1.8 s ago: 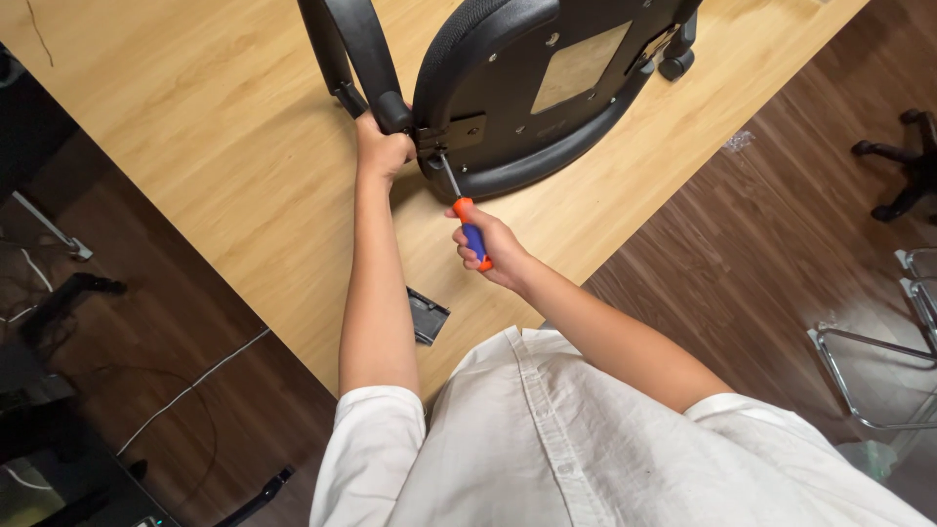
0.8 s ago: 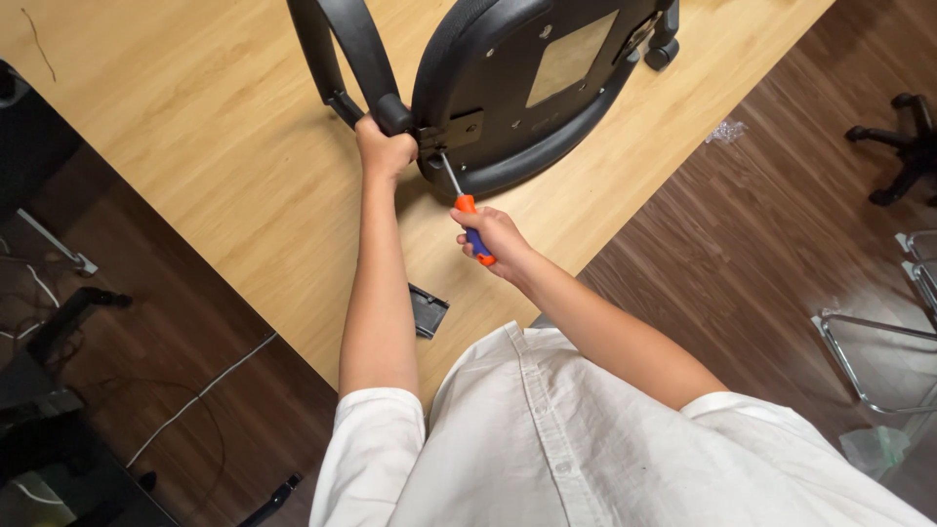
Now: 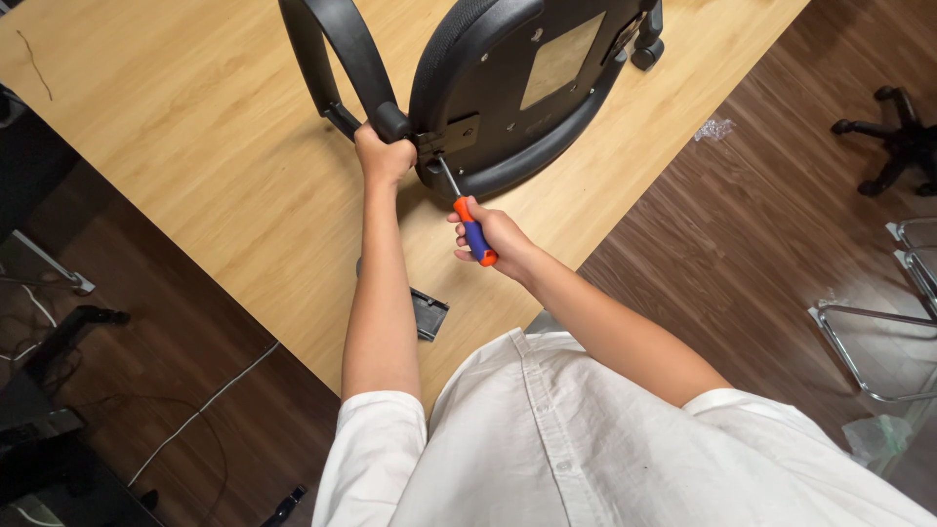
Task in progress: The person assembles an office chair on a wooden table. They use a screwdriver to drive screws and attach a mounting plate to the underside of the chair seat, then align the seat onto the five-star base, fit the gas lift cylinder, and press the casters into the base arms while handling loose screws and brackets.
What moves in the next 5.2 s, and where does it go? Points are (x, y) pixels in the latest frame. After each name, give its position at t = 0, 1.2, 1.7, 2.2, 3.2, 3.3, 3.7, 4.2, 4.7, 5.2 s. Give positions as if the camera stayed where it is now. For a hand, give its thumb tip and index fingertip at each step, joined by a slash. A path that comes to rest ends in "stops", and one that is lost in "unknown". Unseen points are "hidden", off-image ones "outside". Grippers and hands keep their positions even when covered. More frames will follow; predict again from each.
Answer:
right hand: (468, 198)/(452, 219) (455, 214)/(469, 219) (463, 213)/(473, 219) (469, 205)/(470, 220) (472, 208)/(463, 217) (459, 222)/(472, 210) (460, 221)/(476, 214) (460, 218)/(473, 216) (455, 215)/(468, 221) (460, 195)/(466, 217)

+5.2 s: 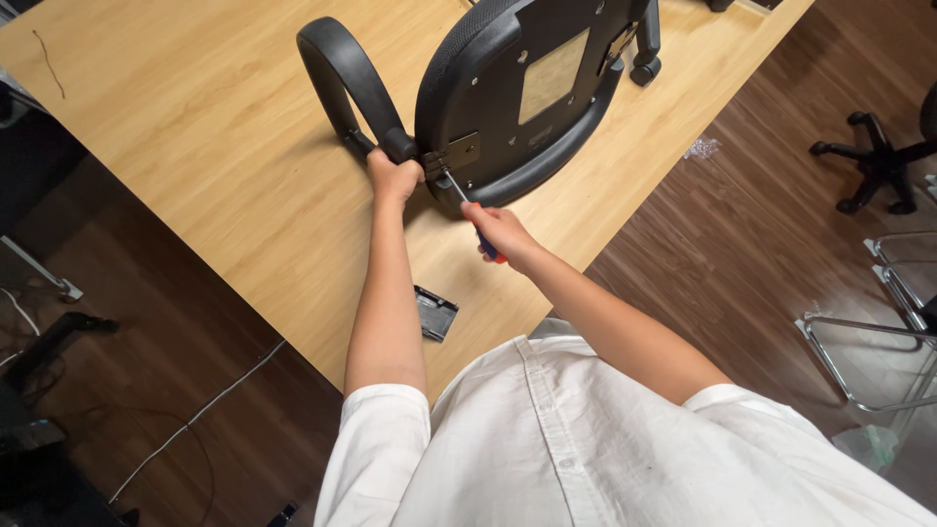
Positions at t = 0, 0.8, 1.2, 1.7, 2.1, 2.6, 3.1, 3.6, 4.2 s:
orange and blue screwdriver: (474, 217) (480, 212) (478, 212) (474, 214) (502, 198) (502, 194) (501, 191) (501, 190) (530, 157)
left hand: (419, 170)/(414, 145) (420, 169)/(413, 146) (419, 169)/(413, 144) (417, 169)/(412, 143) (415, 174)/(410, 146) (416, 174)/(409, 147) (415, 175)/(410, 148) (413, 174)/(409, 148) (430, 129)/(395, 103)
right hand: (465, 205)/(470, 226) (470, 214)/(483, 217) (468, 204)/(471, 226) (473, 198)/(465, 225) (498, 198)/(508, 207) (497, 194)/(506, 198) (494, 193)/(508, 195) (493, 189)/(504, 196) (529, 163)/(529, 164)

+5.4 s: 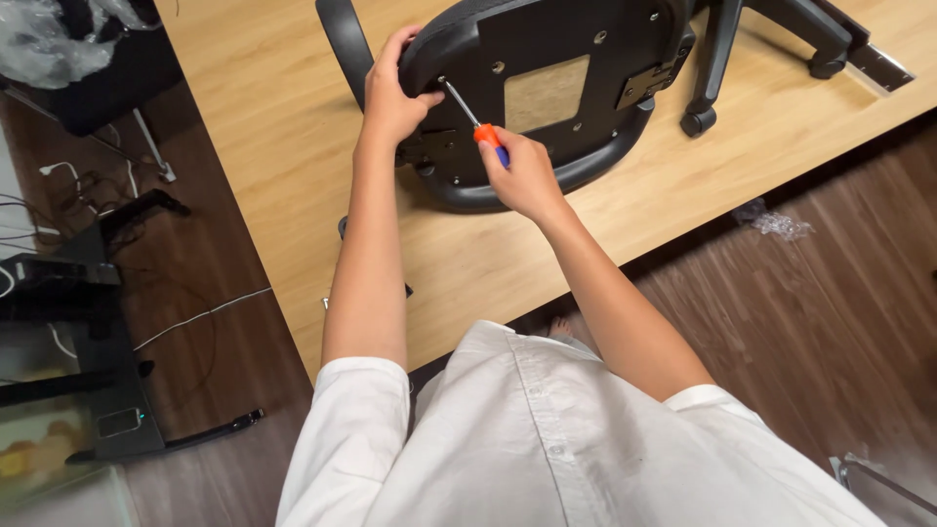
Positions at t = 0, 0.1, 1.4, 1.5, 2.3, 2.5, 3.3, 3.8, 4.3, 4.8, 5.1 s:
right hand: (482, 143)/(481, 138) (480, 144)/(479, 137) (478, 121)/(457, 127) (465, 131)/(461, 137) (468, 142)/(474, 124) (482, 130)/(471, 133) (470, 131)/(473, 119) (460, 128)/(467, 142) (473, 130)/(487, 137) (466, 126)/(470, 151) (483, 136)/(482, 150)

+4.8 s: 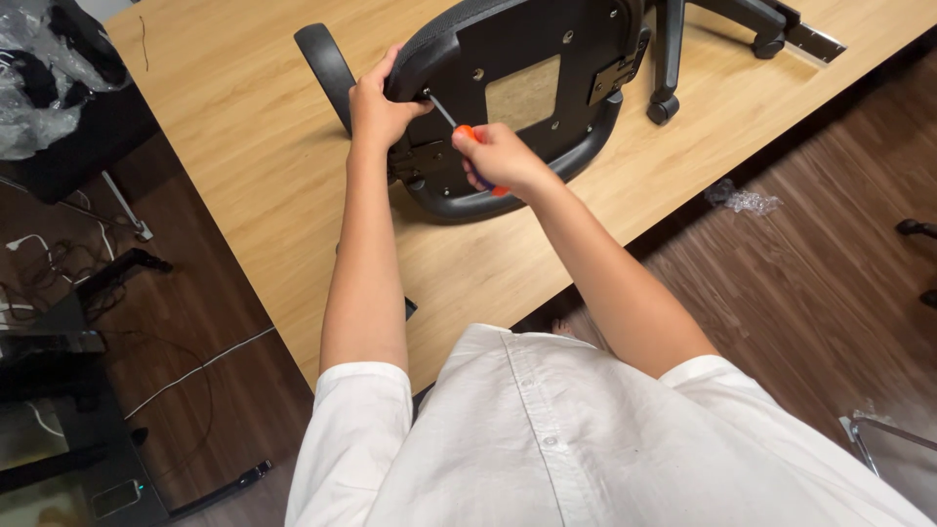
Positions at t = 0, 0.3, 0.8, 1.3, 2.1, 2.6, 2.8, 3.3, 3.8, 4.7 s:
orange and blue screwdriver: (466, 139) (482, 141) (599, 127) (622, 124) (615, 130) (607, 130) (609, 127) (609, 124) (654, 103) (650, 99)
black chair seat with armrests: (517, 94) (512, 95) (503, 85) (503, 85) (523, 79) (515, 80) (514, 81) (509, 83) (497, 89) (495, 89)
left hand: (429, 106)/(404, 41) (427, 97)/(402, 37) (560, 57)/(564, 42) (579, 101)/(576, 89) (615, 8)/outside (607, 9)/outside (604, 10)/outside (599, 12)/outside (614, 31)/outside (612, 30)/outside
right hand: (453, 134)/(460, 158) (470, 141)/(470, 156) (597, 123)/(587, 129) (622, 125)/(620, 111) (618, 119)/(601, 142) (604, 125)/(607, 149) (605, 130)/(615, 138) (606, 127)/(612, 131) (651, 107)/(650, 104) (648, 108)/(651, 97)

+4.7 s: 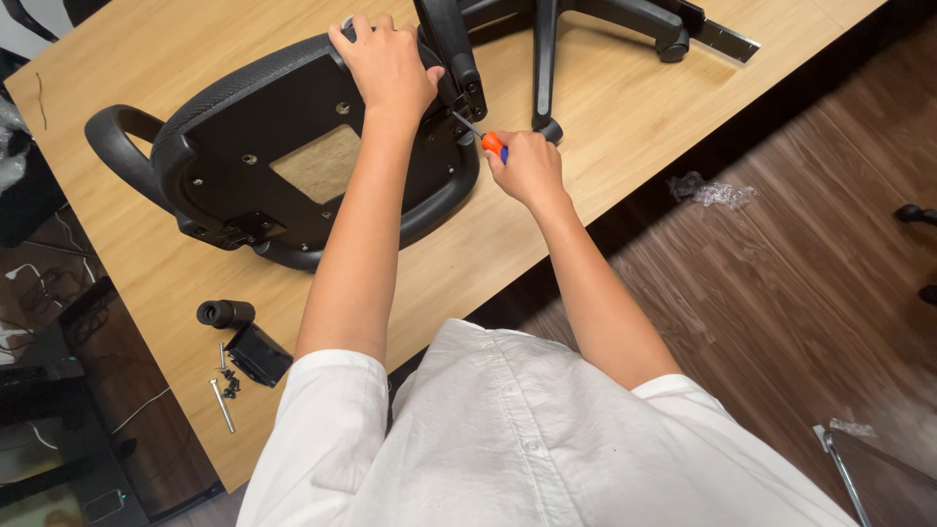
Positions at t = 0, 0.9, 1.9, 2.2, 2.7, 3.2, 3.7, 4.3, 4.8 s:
orange and blue screwdriver: (492, 143) (490, 143) (498, 161) (498, 162) (498, 161) (498, 162) (496, 160) (493, 158) (507, 138)
left hand: (437, 72)/(402, 43) (437, 71)/(405, 42) (429, 88)/(423, 56) (432, 89)/(424, 56) (435, 89)/(426, 57) (436, 88)/(427, 55) (434, 88)/(428, 57) (429, 85)/(427, 59) (437, 95)/(423, 64)
right hand: (489, 154)/(496, 140) (481, 150)/(493, 141) (492, 169)/(500, 159) (492, 169)/(500, 158) (493, 169)/(500, 161) (493, 170)/(499, 161) (488, 166)/(498, 162) (488, 156)/(491, 178) (502, 139)/(505, 145)

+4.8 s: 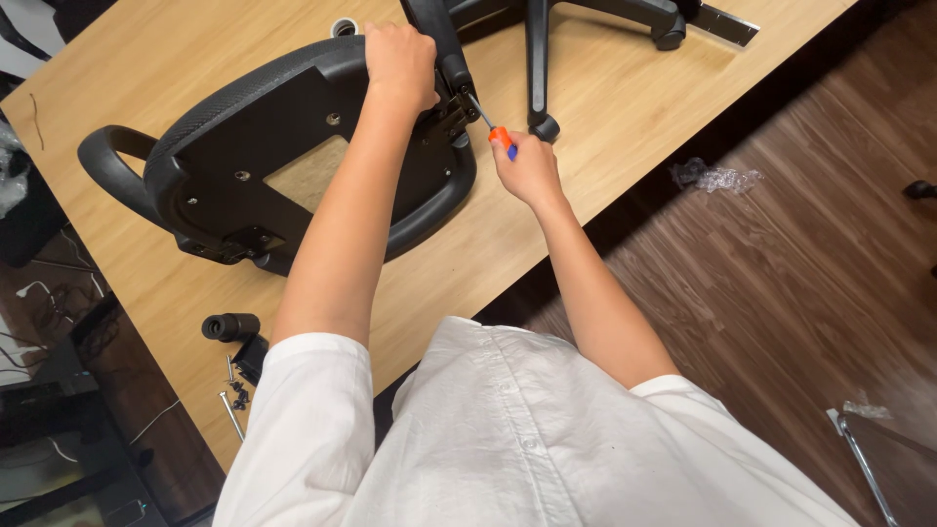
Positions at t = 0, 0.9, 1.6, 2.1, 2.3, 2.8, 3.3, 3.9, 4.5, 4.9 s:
orange and blue screwdriver: (499, 138) (503, 135) (499, 132) (498, 131) (502, 133) (513, 155) (508, 154) (503, 150) (506, 148) (494, 150)
left hand: (426, 98)/(411, 66) (442, 99)/(424, 69) (443, 97)/(428, 71) (443, 94)/(431, 69) (445, 95)/(432, 71) (439, 96)/(430, 76) (444, 102)/(431, 76) (445, 101)/(432, 76) (448, 102)/(433, 76) (435, 80)/(432, 60)
right hand: (494, 139)/(498, 146) (498, 140)/(506, 138) (493, 139)/(507, 139) (493, 126)/(495, 154) (500, 126)/(495, 148) (508, 152)/(512, 176) (505, 152)/(506, 162) (496, 154)/(508, 157) (498, 151)/(505, 154) (485, 154)/(495, 150)

